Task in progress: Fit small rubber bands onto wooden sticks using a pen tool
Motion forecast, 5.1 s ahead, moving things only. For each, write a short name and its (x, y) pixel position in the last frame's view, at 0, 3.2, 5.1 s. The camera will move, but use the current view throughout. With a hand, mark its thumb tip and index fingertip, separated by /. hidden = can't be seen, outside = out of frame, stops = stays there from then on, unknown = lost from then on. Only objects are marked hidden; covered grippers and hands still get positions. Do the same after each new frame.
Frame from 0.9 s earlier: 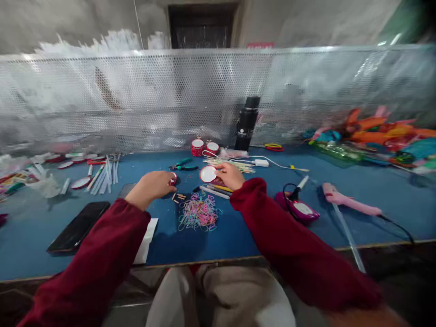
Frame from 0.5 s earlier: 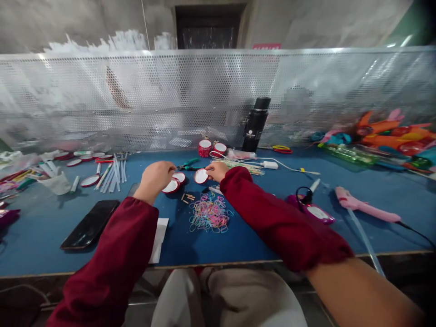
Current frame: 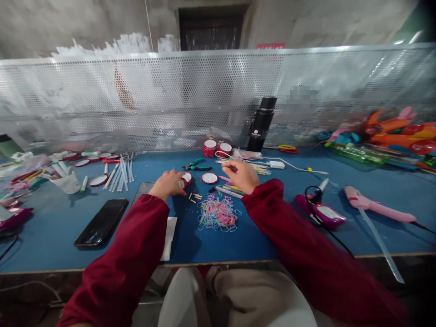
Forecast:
right hand: (224, 168)/(222, 168) (231, 169)/(230, 172) (161, 257)/(161, 250)

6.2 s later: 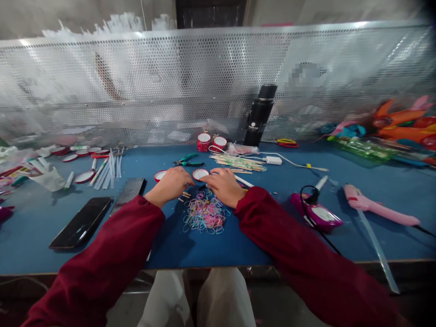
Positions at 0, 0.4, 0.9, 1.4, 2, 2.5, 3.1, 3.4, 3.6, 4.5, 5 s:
right hand: (208, 184)/(201, 180) (204, 186)/(203, 184) (198, 186)/(199, 182) (211, 174)/(211, 175) (227, 164)/(226, 165) stops

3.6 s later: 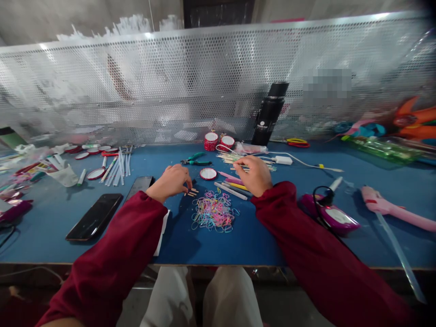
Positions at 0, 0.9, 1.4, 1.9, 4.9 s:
left hand: (189, 191)/(191, 189) (186, 191)/(189, 186) (197, 197)/(200, 188) (198, 192)/(198, 187) (202, 189)/(206, 187)
right hand: (234, 164)/(234, 165) (234, 164)/(233, 167) (236, 164)/(235, 165) (248, 173)/(242, 169) (251, 157)/(248, 159)

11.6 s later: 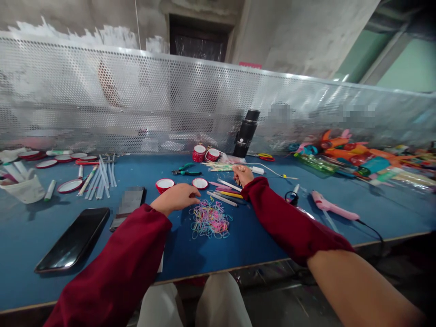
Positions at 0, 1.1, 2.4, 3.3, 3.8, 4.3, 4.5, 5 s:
bunch of flat wooden sticks: (239, 169) hidden (181, 180) stops
flat wooden stick: hidden hidden hidden hidden hidden (211, 176) (214, 184) (221, 186)
left hand: (199, 201)/(200, 198) (179, 163)/(181, 164) (175, 160)/(175, 156) (219, 185)/(213, 176) (216, 197)/(214, 189) (211, 178)/(213, 182) (218, 184)/(216, 191) (218, 185)/(221, 184)

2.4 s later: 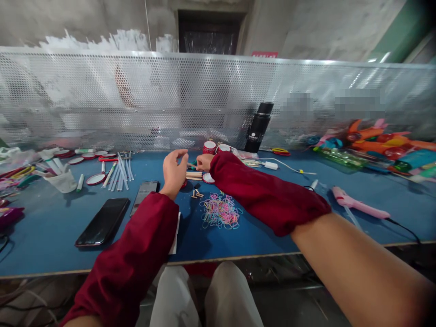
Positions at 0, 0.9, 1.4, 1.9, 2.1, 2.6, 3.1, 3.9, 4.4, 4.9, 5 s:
flat wooden stick: hidden hidden hidden (221, 168) (224, 176) (231, 178) (220, 187) (212, 175) (199, 169) (217, 176) (218, 177)
white pen tool: hidden (243, 178) (243, 178) (243, 178) (243, 178) (243, 178) (243, 178) (240, 176) (238, 169) (252, 167) (255, 167)
left hand: (186, 155)/(186, 151) (229, 176)/(223, 168) (225, 186)/(224, 179) (221, 171)/(223, 175) (227, 176)/(226, 183) (228, 177)/(231, 176) (228, 180)/(226, 179) (217, 176)/(218, 177) (213, 166)/(211, 164) (227, 178)/(224, 188) (228, 178)/(226, 188)

